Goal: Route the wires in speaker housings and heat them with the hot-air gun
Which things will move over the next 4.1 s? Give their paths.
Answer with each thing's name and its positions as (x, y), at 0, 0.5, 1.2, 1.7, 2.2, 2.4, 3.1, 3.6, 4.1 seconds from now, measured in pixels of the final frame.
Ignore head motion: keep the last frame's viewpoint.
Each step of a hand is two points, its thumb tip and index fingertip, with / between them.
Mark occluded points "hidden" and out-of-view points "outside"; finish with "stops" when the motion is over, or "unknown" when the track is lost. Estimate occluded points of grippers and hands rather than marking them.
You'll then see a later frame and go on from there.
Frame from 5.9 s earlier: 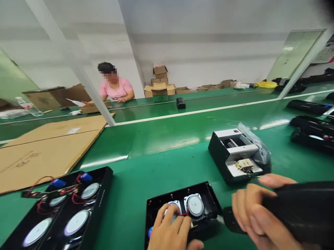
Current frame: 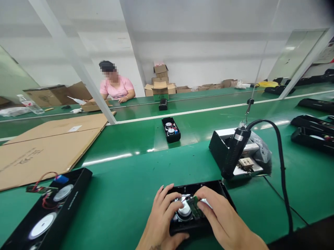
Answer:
black speaker housing with two drivers: (196, 207) (197, 209) (197, 208) (200, 202) (194, 193) (193, 194) (193, 193) (193, 193) (198, 200)
left hand: (182, 233)/(183, 207) (177, 231)/(183, 218) (181, 227)/(189, 223) (182, 225)/(186, 223) (184, 213)/(175, 202) (183, 212)/(175, 202) (184, 209)/(177, 200) (184, 208)/(176, 197) (181, 227)/(184, 223)
right hand: (202, 203)/(195, 211) (199, 224)/(196, 228) (199, 232)/(194, 236) (194, 227)/(187, 218) (189, 212)/(190, 201) (189, 212)/(187, 200) (188, 210)/(185, 200) (183, 212)/(185, 199) (189, 225)/(188, 217)

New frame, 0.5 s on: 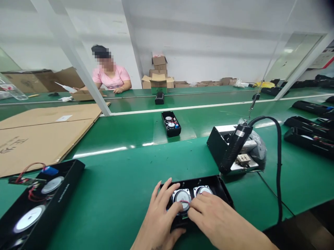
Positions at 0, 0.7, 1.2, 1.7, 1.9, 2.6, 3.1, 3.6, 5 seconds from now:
black corded handheld tool (hot-air gun): (235, 148) (235, 148) (235, 148) (235, 148) (235, 148) (235, 148) (235, 148) (235, 148) (254, 154)
black speaker housing with two drivers: (193, 201) (194, 200) (197, 195) (192, 187) (191, 187) (191, 186) (191, 186) (195, 193) hidden
left hand: (173, 222)/(180, 210) (177, 218)/(186, 215) (178, 217)/(182, 214) (181, 206)/(173, 195) (181, 205)/(173, 195) (182, 201)/(175, 193) (181, 201)/(173, 190) (177, 218)/(181, 215) unknown
right hand: (196, 216)/(193, 220) (196, 223)/(191, 227) (191, 218)/(183, 210) (186, 204)/(187, 194) (186, 204)/(185, 193) (185, 203)/(182, 193) (180, 204)/(182, 192) (185, 217)/(185, 209) (239, 151)/(245, 151)

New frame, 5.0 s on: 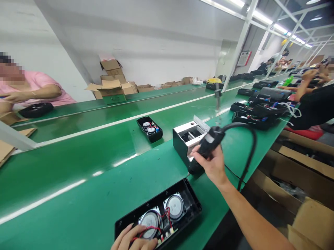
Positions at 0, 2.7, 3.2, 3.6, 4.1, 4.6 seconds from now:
black corded handheld tool (hot-air gun): (207, 148) (228, 193) (244, 137) (275, 158) (218, 195) (219, 197)
right hand: (193, 150)/(200, 147) (192, 201)/(195, 189) (222, 134)/(230, 132) (241, 155)/(244, 146) (191, 201)/(190, 191) (190, 199)/(190, 193)

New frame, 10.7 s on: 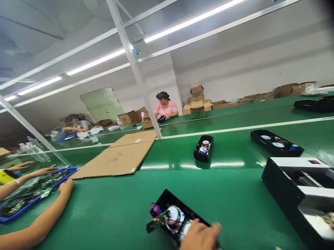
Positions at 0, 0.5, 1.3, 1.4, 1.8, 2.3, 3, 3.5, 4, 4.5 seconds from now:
black speaker housing with two drivers: (182, 222) (240, 243) (245, 243) (245, 246) outside outside outside (249, 242) (248, 240) (247, 239)
left hand: (216, 241)/(214, 225) (205, 244)/(217, 246) outside/(219, 224) outside/(219, 228) outside outside outside outside/(236, 234) outside/(233, 232) outside/(233, 234)

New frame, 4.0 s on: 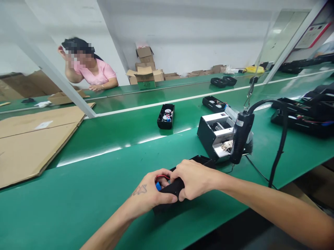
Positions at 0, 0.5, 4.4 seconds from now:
black speaker housing with two drivers: (184, 182) (183, 182) (185, 190)
left hand: (176, 199)/(175, 181) (177, 198)/(174, 183) (170, 211)/(179, 196)

